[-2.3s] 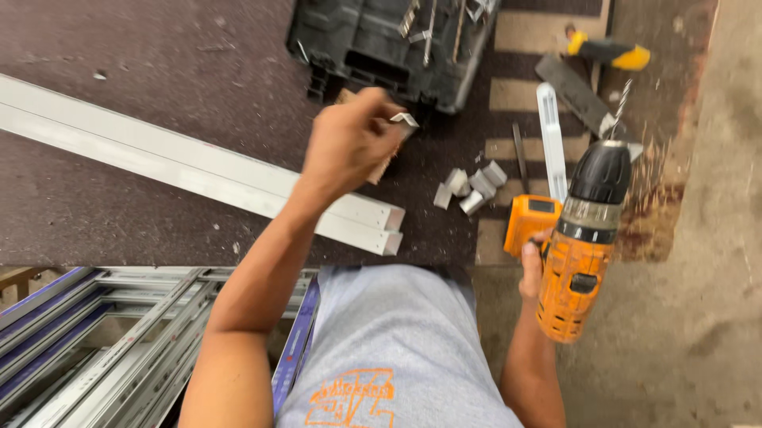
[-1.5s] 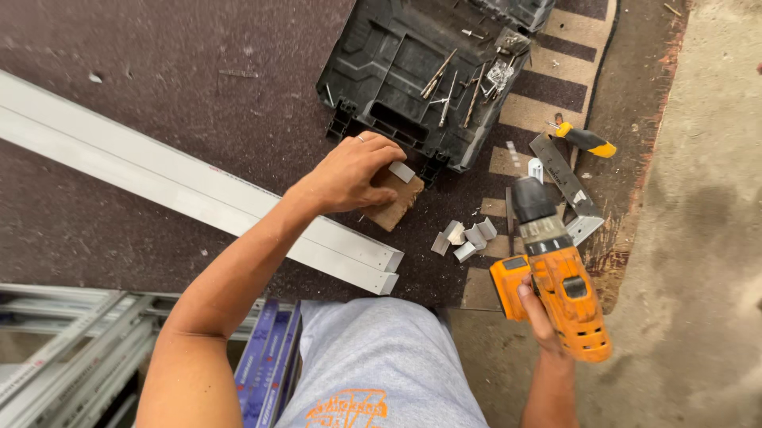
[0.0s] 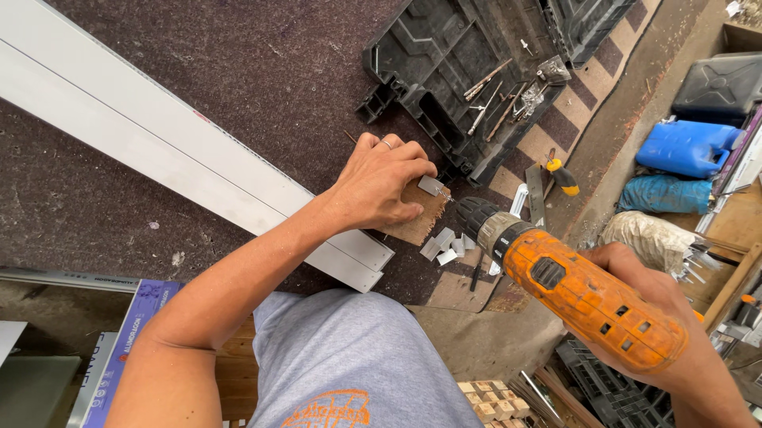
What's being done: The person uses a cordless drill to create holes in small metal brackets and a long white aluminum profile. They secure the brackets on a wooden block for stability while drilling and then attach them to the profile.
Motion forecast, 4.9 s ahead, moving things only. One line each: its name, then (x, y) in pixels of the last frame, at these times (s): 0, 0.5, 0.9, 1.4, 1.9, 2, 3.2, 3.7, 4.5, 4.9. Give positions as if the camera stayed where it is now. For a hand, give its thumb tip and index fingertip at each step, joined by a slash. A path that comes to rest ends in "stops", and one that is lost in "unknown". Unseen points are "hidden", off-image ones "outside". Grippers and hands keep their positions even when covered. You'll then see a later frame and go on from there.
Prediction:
orange cordless drill: (569, 285) (571, 288) (580, 277) (576, 272) (581, 268) (579, 269) (569, 275) (568, 273) (579, 268) (576, 285)
right hand: (568, 320)/(573, 276) (575, 314)/(581, 273) (574, 310)/(582, 269) (579, 311)/(585, 265) (573, 304)/(585, 263) (575, 307)/(585, 265) (567, 305)/(578, 255) (566, 305)/(579, 261) (582, 304)/(591, 262) (599, 302)/(590, 253)

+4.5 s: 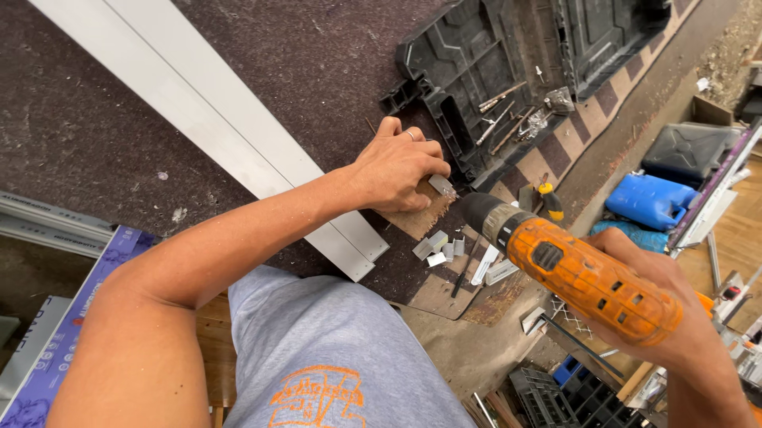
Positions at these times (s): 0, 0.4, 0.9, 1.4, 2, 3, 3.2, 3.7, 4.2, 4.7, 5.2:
orange cordless drill: (569, 269) (565, 284) (596, 277) (586, 264) (582, 269) (575, 268) (578, 263) (561, 259) (560, 262) (563, 259) (566, 254)
right hand: (569, 302)/(581, 263) (584, 301)/(581, 256) (581, 308)/(593, 269) (577, 292)/(584, 259) (579, 290)/(592, 251) (577, 285)/(582, 241) (583, 278)/(588, 241) (561, 282)/(578, 242) (559, 279)/(581, 237) (561, 280)/(591, 240) (549, 284)/(587, 247)

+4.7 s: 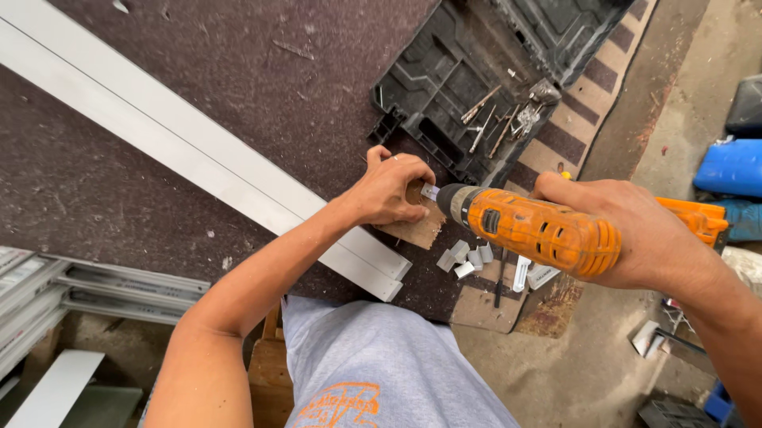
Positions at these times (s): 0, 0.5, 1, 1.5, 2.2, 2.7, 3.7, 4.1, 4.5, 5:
orange cordless drill: (530, 228) (528, 223) (526, 221) (644, 265) (571, 337) (576, 332) (537, 253) (542, 248) (542, 241) (545, 242)
small aluminum angle bracket: (430, 191) (428, 195) (430, 196) (431, 201) (435, 208) (448, 214) (448, 214) (448, 214) (448, 214) hidden
small aluminum angle bracket: hidden hidden hidden hidden hidden (425, 169) (424, 189) stops
left hand: (423, 218)/(427, 190) (423, 221)/(428, 192) (425, 220)/(428, 191) (426, 216)/(427, 190) (428, 242)/(434, 238) (416, 167)/(441, 165) (411, 203)/(421, 181) stops
right hand: (535, 248)/(547, 204) (524, 254)/(544, 211) (527, 257)/(520, 211) (632, 293)/(628, 260) (544, 351)/(563, 331) (553, 350)/(582, 332) (527, 287)/(534, 254) (532, 280)/(536, 250) (540, 278)/(544, 249) (545, 264)/(551, 231)

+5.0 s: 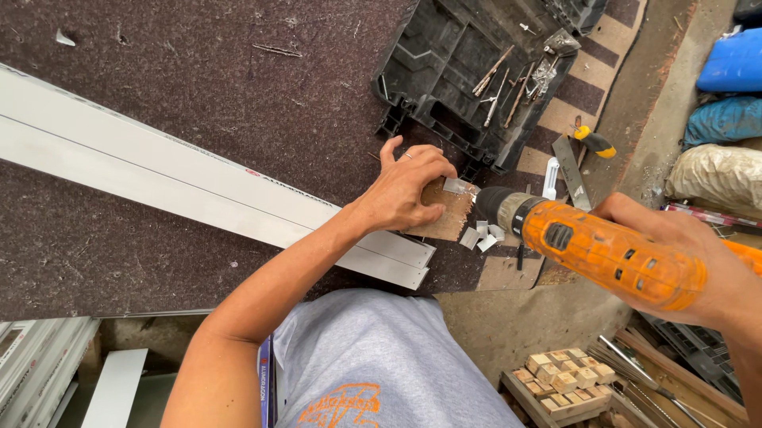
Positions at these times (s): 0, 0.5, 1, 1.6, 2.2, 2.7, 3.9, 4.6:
right hand: (593, 272)/(600, 235) (605, 273)/(594, 231) (599, 279)/(593, 231) (591, 276)/(590, 230) (596, 274)/(597, 233) (600, 275)/(599, 234) (595, 286)/(597, 258) (588, 282)/(586, 252)

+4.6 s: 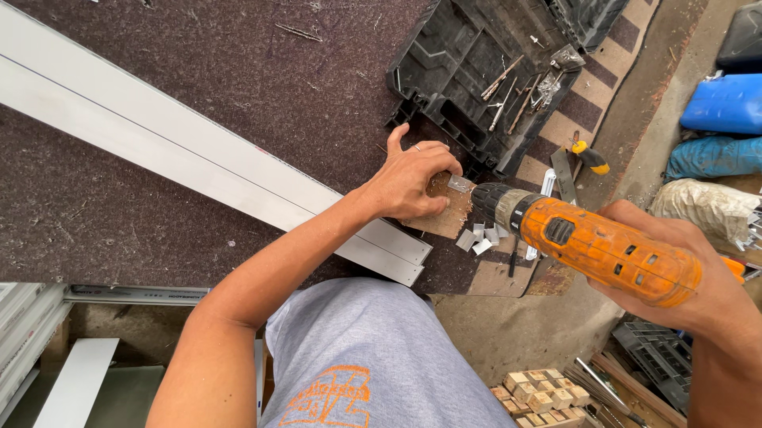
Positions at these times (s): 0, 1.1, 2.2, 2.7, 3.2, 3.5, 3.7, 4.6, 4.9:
orange cordless drill: (588, 245) (589, 249) (578, 271) (579, 266) (571, 263) (575, 259) (566, 260) (569, 251) (597, 267)
right hand: (586, 277)/(586, 248) (595, 280)/(592, 247) (591, 292)/(585, 249) (589, 284)/(586, 245) (581, 282)/(587, 242) (581, 281)/(583, 241) (583, 287)/(574, 237) (584, 282)/(581, 229) (591, 295)/(590, 243)

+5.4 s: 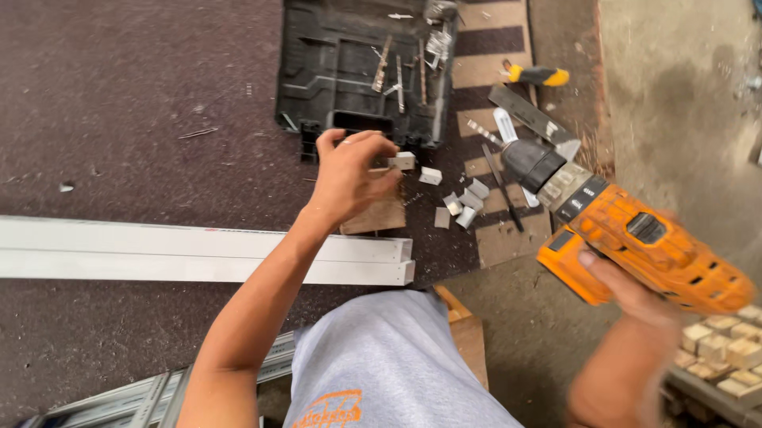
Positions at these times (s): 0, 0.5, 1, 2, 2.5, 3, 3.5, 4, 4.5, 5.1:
orange cordless drill: (625, 232) (589, 249) (569, 235) (525, 195) (504, 172) (505, 166) (475, 158) (486, 154) stops
small aluminum angle bracket: (442, 218) (410, 189) (377, 159) (373, 164) (377, 159) stops
left hand: (394, 176)/(391, 159) (449, 215)/(448, 207) (374, 154)/(376, 139) (369, 187)/(368, 156) (374, 185)/(372, 152) (375, 183)/(373, 152) (375, 179)/(368, 149) (374, 180)/(367, 151) stops
right hand: (594, 253)/(627, 212) (546, 252)/(569, 235) (533, 241)/(537, 234) (522, 229)/(520, 204) (502, 207)/(495, 179) (502, 203)/(499, 175) (491, 197)/(482, 161) (497, 189)/(488, 157) (494, 188)/(485, 155) (499, 186)/(489, 146)

